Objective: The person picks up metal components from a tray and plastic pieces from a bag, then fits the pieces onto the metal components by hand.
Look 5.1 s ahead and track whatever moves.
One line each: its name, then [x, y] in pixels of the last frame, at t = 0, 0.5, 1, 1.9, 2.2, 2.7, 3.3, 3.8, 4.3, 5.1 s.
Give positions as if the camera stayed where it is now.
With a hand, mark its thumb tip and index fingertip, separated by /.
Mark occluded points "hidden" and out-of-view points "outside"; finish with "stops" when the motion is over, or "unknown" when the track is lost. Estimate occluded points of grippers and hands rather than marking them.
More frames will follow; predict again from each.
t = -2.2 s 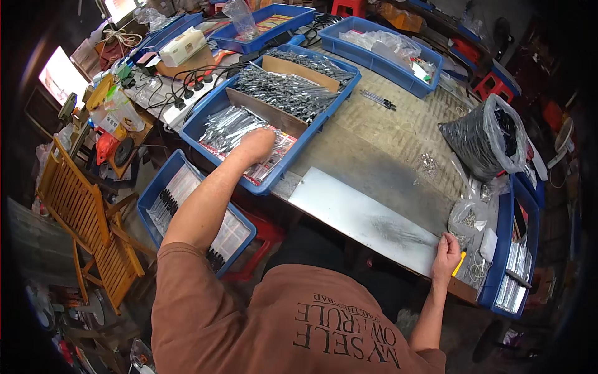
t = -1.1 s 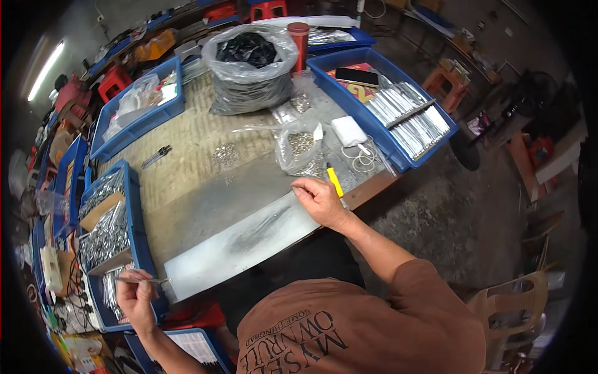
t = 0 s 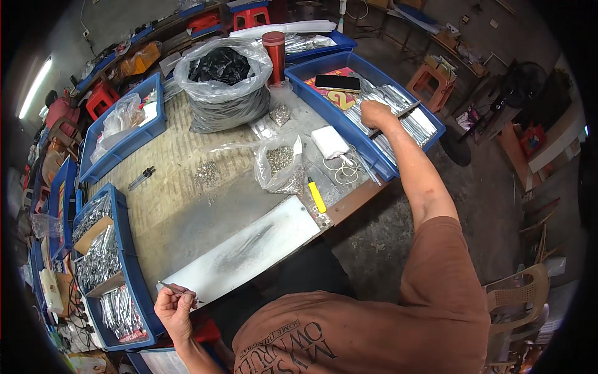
slim silver metal compass leg: [178, 292] [187, 291] [209, 276] [237, 254] [233, 257] [235, 256] stops
slim silver metal compass leg: hidden hidden [301, 143] [242, 249] [243, 250] [244, 251] [244, 253] stops
left hand: [188, 292]/[183, 291] [195, 291]/[189, 287] [210, 275]/[210, 267] [240, 253]/[243, 246] [237, 255]/[238, 249] [232, 252]/[238, 246] [233, 253]/[238, 249] stops
right hand: [371, 117]/[366, 114] [369, 118]/[367, 115] [312, 158]/[312, 155] [251, 260]/[250, 252] [251, 261]/[246, 252] [250, 262]/[247, 254] [251, 262]/[246, 254] [250, 261]/[246, 256] stops

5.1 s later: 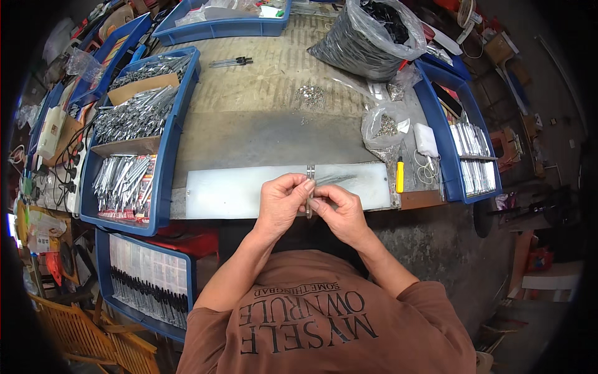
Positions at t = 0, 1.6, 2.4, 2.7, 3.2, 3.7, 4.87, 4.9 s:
slim silver metal compass leg: [308, 188] [323, 191] [308, 183] [310, 183] [309, 180] [313, 189] [316, 211] [316, 212]
slim silver metal compass leg: [312, 188] [325, 188] [309, 180] [312, 181] [310, 177] [313, 186] [317, 209] [316, 209]
black plastic cap: hidden hidden hidden hidden [347, 141] [333, 185] [326, 208] [326, 209]
left hand: [311, 181]/[314, 183] [319, 192]/[320, 187] [305, 186]/[301, 182] [305, 187]/[303, 183] [305, 184]/[301, 181] [309, 192]/[306, 186] [311, 213]/[314, 203] [312, 213]/[314, 204]
right hand: [313, 198]/[312, 193] [332, 181]/[332, 191] [382, 37]/[379, 30] [396, 26]/[394, 20] [354, 143]/[344, 136] [334, 194]/[332, 179] [328, 211]/[328, 199] [328, 213]/[328, 201]

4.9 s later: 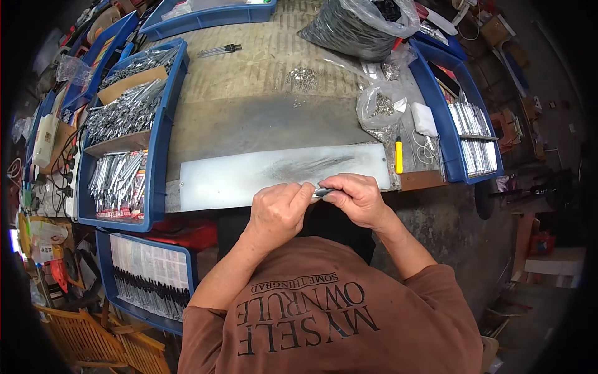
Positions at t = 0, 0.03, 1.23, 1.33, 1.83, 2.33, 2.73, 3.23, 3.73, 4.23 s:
slim silver metal compass leg: [313, 195] [313, 196] [319, 197] [319, 197] [319, 198] [316, 189] [308, 176] stops
slim silver metal compass leg: [313, 193] [313, 193] [320, 195] [320, 195] [320, 195] [317, 186] [308, 173] stops
black plastic cap: [322, 192] [322, 192] [329, 195] [329, 195] [329, 195] [326, 186] [317, 174] stops
left hand: [308, 197]/[309, 187] [308, 197]/[310, 188] [314, 198]/[315, 189] [315, 198]/[314, 188] [316, 199]/[315, 189] [309, 190]/[310, 182] [304, 180]/[303, 172] stops
right hand: [325, 195]/[324, 182] [325, 196]/[324, 184] [335, 202]/[336, 188] [334, 201]/[335, 185] [334, 201]/[336, 186] [339, 192]/[338, 178] [347, 159]/[347, 155] [341, 156]/[341, 156] [322, 170]/[322, 166] [326, 172]/[324, 168]

